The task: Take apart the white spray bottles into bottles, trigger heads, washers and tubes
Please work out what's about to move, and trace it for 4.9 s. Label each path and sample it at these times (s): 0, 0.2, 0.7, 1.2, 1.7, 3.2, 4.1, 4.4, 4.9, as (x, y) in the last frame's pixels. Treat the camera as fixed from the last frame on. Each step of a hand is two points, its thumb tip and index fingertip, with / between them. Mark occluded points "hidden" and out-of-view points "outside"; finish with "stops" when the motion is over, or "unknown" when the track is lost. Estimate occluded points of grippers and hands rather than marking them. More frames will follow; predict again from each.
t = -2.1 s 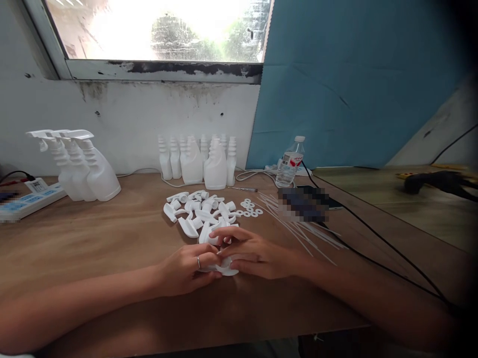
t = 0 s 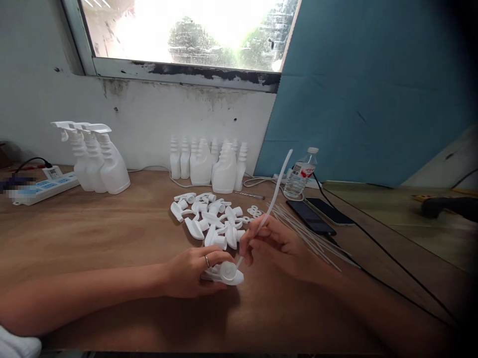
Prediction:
white trigger head: (227, 273) (228, 276) (227, 272) (227, 271) (228, 271) (430, 59) (341, 90) (298, 140) (280, 163)
thin white dip tube: (270, 207) (267, 212) (311, 225) (306, 231) (308, 275) (299, 125) (287, 139) hidden hidden
white plastic bottle: (223, 172) (223, 172) (223, 172) (223, 172) (223, 172) (225, 171) (239, 181) (259, 236) (253, 239)
left hand: (224, 288)/(235, 263) (225, 290)/(237, 266) (224, 287)/(235, 259) (224, 286)/(234, 258) (224, 288)/(235, 260) (232, 155)/(223, 146) (253, 174)/(254, 156) (280, 219)/(272, 191) (274, 230)/(261, 201)
right hand: (254, 242)/(255, 243) (249, 252)/(247, 257) (244, 256)/(246, 254) (236, 259)/(240, 259) (232, 261)/(242, 265) (411, 71)/(393, 71) (342, 98)/(312, 113) (304, 149)/(286, 164) (285, 179)/(278, 183)

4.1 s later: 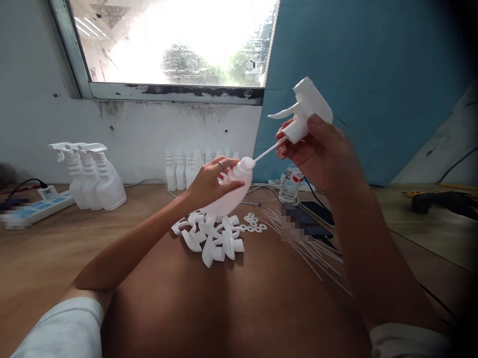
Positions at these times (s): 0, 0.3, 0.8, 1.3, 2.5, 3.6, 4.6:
white trigger head: (308, 109) (274, 154) (261, 175) (251, 183) (251, 185) stops
white plastic bottle: (230, 191) (249, 244) (245, 248) (244, 250) (240, 252) stops
left hand: (243, 184)/(243, 166) (267, 227)/(259, 200) (264, 238)/(251, 210) (257, 251)/(246, 219) (240, 183)/(241, 177) (242, 186)/(241, 181) (244, 189)/(243, 181)
right hand: (309, 116)/(287, 128) (279, 162)/(268, 175) (266, 190)/(262, 193) (257, 204)/(250, 195) (246, 208)/(239, 221) (248, 208)/(239, 219) (249, 209)/(242, 222)

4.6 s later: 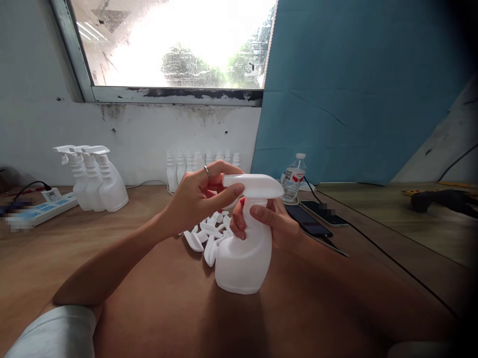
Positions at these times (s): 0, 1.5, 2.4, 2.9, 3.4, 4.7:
white trigger head: (254, 188) (258, 188) (119, 154) (113, 153) stops
white plastic bottle: (243, 252) (248, 256) (132, 190) (125, 189) stops
left hand: (245, 189)/(244, 182) (183, 259)/(204, 225) (136, 196)/(123, 193) (131, 198)/(111, 192) (163, 212)/(159, 208) (181, 222)/(178, 215)
right hand: (250, 209)/(244, 221) (244, 221)/(233, 213) (269, 200)/(266, 192) (265, 217)/(259, 212) (261, 229)/(256, 229) (262, 230)/(260, 229)

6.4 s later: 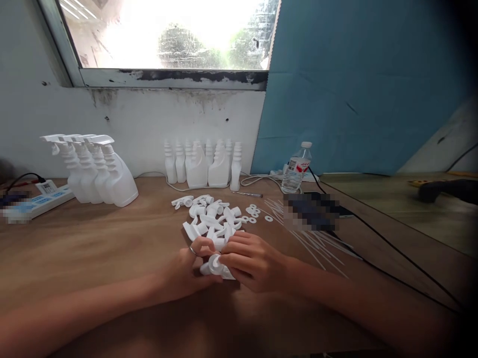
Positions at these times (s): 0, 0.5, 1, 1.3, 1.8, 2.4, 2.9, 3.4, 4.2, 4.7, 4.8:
white trigger head: (217, 266) (216, 267) (217, 265) (218, 266) (225, 267) (222, 266) (223, 266) (223, 266) (221, 267) (223, 239) (230, 213)
thin white dip tube: hidden hidden hidden hidden hidden (309, 248) (256, 182) (245, 199) (258, 235) (162, 167) (156, 157)
left hand: (217, 277)/(212, 253) (217, 276)/(220, 269) (215, 274)/(213, 272) (215, 276)/(217, 261) (216, 274)/(221, 266) (215, 278)/(220, 252) (219, 279)/(227, 259) (218, 279)/(229, 259) (219, 278)/(222, 262) (218, 243)/(217, 229) (226, 218)/(222, 208)
right hand: (229, 261)/(223, 268) (233, 265)/(216, 267) (230, 268)/(211, 263) (234, 265)/(213, 267) (285, 222)/(297, 227) (289, 231)/(299, 234) (243, 219)/(246, 213) (226, 235)/(224, 233) (220, 252)/(224, 262) (235, 233)/(221, 214) (244, 226)/(231, 205)

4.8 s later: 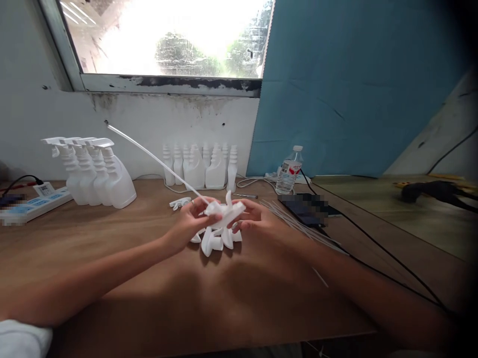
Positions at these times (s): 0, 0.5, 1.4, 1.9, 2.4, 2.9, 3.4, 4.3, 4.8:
white trigger head: (226, 213) (293, 172) (291, 172) (259, 172) (273, 138) (257, 178) (242, 175) (244, 180) (242, 180)
thin white dip tube: (157, 160) (255, 132) (242, 163) (242, 176) hidden hidden hidden hidden hidden
white plastic bottle: (194, 169) (194, 169) (189, 174) (211, 184) (240, 219) (249, 245) (236, 243) (237, 247) (236, 248)
left hand: (222, 216)/(219, 208) (216, 161)/(210, 151) (182, 183)/(182, 172) (201, 194)/(204, 181) (233, 235)/(226, 212) (241, 274)/(231, 240) (242, 175)/(241, 164) (239, 177)/(240, 171) (237, 181)/(239, 168)
right hand: (240, 224)/(228, 205) (286, 175)/(289, 170) (283, 178)/(294, 174) (258, 181)/(260, 169) (275, 149)/(263, 154) (259, 191)/(250, 190) (249, 188)/(233, 198) (249, 199)/(232, 218) (251, 198)/(230, 208)

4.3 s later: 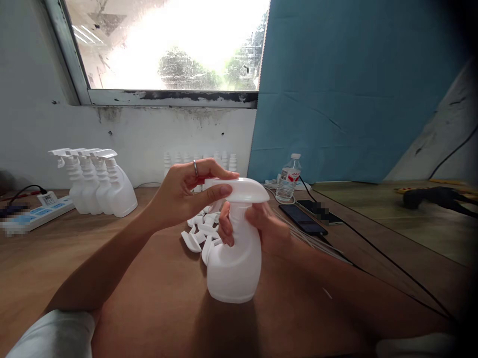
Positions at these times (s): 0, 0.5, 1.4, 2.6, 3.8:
white trigger head: (240, 192) (238, 192) (237, 188) (127, 143) (120, 156)
white plastic bottle: (235, 258) (234, 258) (235, 258) (146, 187) (133, 194)
left hand: (235, 189)/(236, 183) (233, 193)/(236, 180) (221, 187)/(217, 184) (123, 145)/(117, 143) (111, 141)/(97, 134)
right hand: (245, 210)/(230, 228) (247, 209)/(228, 218) (234, 202)/(226, 230) (343, 125)/(335, 101) (288, 156)/(281, 153)

